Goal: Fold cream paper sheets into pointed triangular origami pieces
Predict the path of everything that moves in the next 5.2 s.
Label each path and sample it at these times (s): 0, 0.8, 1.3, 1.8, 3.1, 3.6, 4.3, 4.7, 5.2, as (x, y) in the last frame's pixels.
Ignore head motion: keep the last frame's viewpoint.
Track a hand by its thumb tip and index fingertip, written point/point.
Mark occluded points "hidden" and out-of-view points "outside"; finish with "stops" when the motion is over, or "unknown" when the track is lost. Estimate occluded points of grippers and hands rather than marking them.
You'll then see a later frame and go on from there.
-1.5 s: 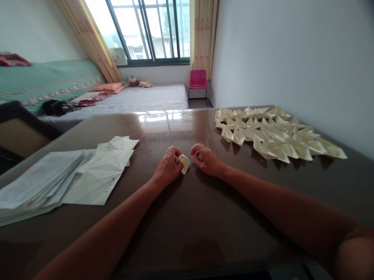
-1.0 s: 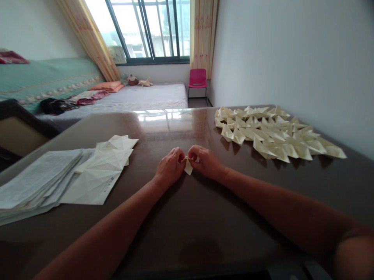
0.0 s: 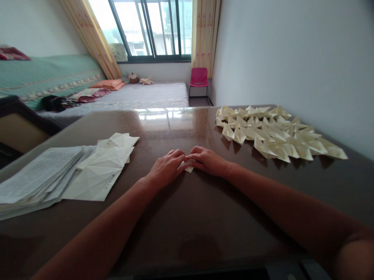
small cream origami boat: (188, 166) (188, 162) (189, 163) (188, 166) (190, 162) (190, 163) (188, 162) (188, 145) (184, 152)
left hand: (187, 166)/(186, 165) (184, 177)/(188, 179) (188, 168)/(186, 171) (189, 169)/(186, 161) (187, 160)/(186, 161) (187, 159)/(186, 161) (183, 157)/(183, 159) (176, 147)/(172, 150) (186, 159)/(184, 149)
right hand: (190, 165)/(186, 162) (195, 179)/(189, 175) (193, 167)/(190, 164) (192, 170)/(189, 158) (191, 159)/(193, 158) (192, 159)/(196, 160) (193, 154)/(195, 155) (202, 137)/(205, 140) (196, 145)/(200, 148)

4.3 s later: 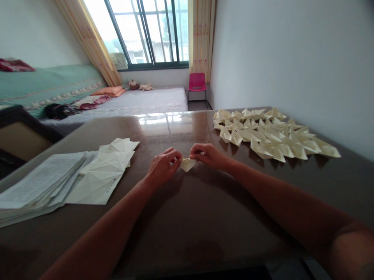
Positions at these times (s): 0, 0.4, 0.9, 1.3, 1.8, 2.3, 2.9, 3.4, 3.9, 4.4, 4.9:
small cream origami boat: (187, 164) (187, 148) (183, 154) (182, 152) (184, 158) (186, 158) (185, 159) (189, 143) (260, 107) (266, 119) hidden
left hand: (182, 159)/(182, 162) (175, 150)/(171, 153) (185, 161)/(183, 152) (182, 154)/(179, 153) (187, 163)/(183, 157) (184, 164)/(182, 159) (177, 163)/(179, 166) (174, 155)/(175, 142) (175, 158)/(179, 152) (175, 158)/(178, 154) (176, 161)/(181, 160)
right hand: (191, 156)/(194, 158) (199, 140)/(202, 143) (194, 148)/(198, 150) (192, 149)/(195, 147) (190, 156)/(190, 158) (193, 161)/(192, 161) (196, 157)/(195, 158) (196, 146)/(197, 146) (264, 112)/(264, 112) (265, 119)/(268, 121) (189, 161)/(187, 156)

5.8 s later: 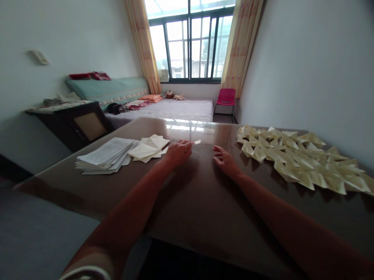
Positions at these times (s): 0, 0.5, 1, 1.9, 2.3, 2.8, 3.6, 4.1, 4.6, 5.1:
creased cream paper sheet: (182, 148) (200, 159) (199, 153) (197, 151) (198, 150) (197, 150) (198, 149) (196, 148) (198, 149) (201, 149)
left hand: (190, 150)/(193, 147) (194, 172)/(203, 172) (192, 162)/(192, 162) (189, 158)/(194, 155) (194, 160)/(200, 158) (194, 163)/(200, 160) (189, 159)/(193, 158) (195, 161)/(195, 159) (194, 160)/(196, 162) (194, 159)/(198, 155)
right hand: (213, 159)/(212, 147) (217, 165)/(215, 164) (210, 157)/(209, 162) (205, 152)/(204, 153) (207, 153)/(205, 154) (202, 158)/(204, 161) (202, 160)/(204, 154) (204, 161)/(200, 159) (207, 157)/(205, 158) (206, 153)/(208, 155)

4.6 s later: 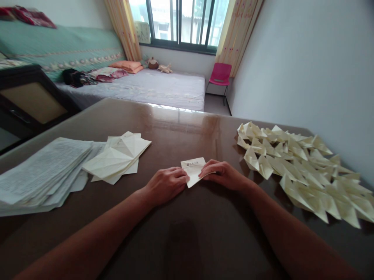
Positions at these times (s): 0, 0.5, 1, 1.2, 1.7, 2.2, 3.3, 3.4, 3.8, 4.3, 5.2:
creased cream paper sheet: (193, 170) (197, 168) (196, 168) (196, 168) (196, 168) (196, 169) (198, 163) (197, 159) (203, 168) (193, 165) (191, 164)
left hand: (186, 183)/(189, 182) (186, 180)/(191, 172) (187, 181)/(190, 178) (187, 183)/(189, 182) (189, 184)/(193, 180) (191, 185)/(192, 182) (187, 175)/(193, 168) (187, 172)/(191, 165) (186, 173)/(192, 165) (188, 176)/(190, 174) (186, 180)/(188, 180)
right hand: (205, 179)/(201, 178) (202, 166)/(204, 168) (201, 165)/(206, 168) (201, 164)/(206, 167) (202, 165)/(202, 155) (201, 173)/(202, 175) (207, 162)/(205, 163) (208, 161)/(205, 161) (208, 159)/(206, 160) (198, 187)/(197, 167) (199, 169)/(205, 173)

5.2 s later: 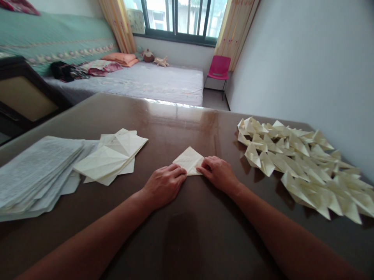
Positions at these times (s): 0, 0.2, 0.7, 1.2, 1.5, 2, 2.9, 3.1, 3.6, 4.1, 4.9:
creased cream paper sheet: (190, 163) (190, 162) (189, 162) (191, 162) (190, 161) (193, 159) (193, 158) (193, 158) (192, 155) (191, 155) (191, 163)
left hand: (185, 180)/(188, 179) (185, 180)/(187, 179) (187, 182)/(193, 176) (186, 182)/(194, 176) (185, 181)/(193, 174) (182, 175)/(186, 162) (173, 170)/(178, 168) (174, 169)/(178, 168) (178, 167)/(186, 161) (171, 169)/(175, 170) (186, 171)/(185, 172)
right hand: (198, 168)/(204, 171) (198, 167)/(204, 170) (198, 166)/(204, 169) (206, 180)/(201, 177) (209, 176)/(206, 176) (207, 166)/(202, 164) (203, 168)/(198, 165) (201, 169)/(198, 165) (199, 169)/(196, 164) (201, 167)/(196, 164) (197, 174)/(198, 176)

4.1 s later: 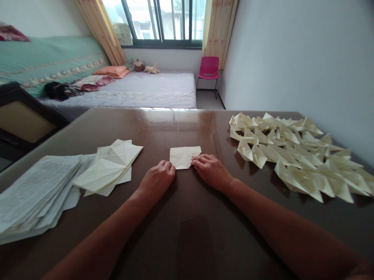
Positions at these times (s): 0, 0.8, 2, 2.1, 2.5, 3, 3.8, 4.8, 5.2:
creased cream paper sheet: (185, 157) (186, 164) (187, 163) (187, 163) (187, 161) (187, 163) (182, 184) (186, 170) (185, 170)
left hand: (167, 173)/(171, 173) (181, 173)/(181, 174) (183, 168)/(184, 165) (183, 168)/(184, 165) (191, 186)/(194, 166) (184, 178)/(189, 168) (179, 176)/(188, 169) (181, 183)/(184, 173) (176, 180)/(182, 176)
right hand: (195, 167)/(191, 165) (192, 175)/(193, 176) (193, 176)/(190, 173) (193, 176)/(189, 173) (195, 180)/(191, 173) (194, 181)/(193, 178) (195, 174)/(189, 173) (190, 184)/(188, 168) (192, 176)/(189, 173)

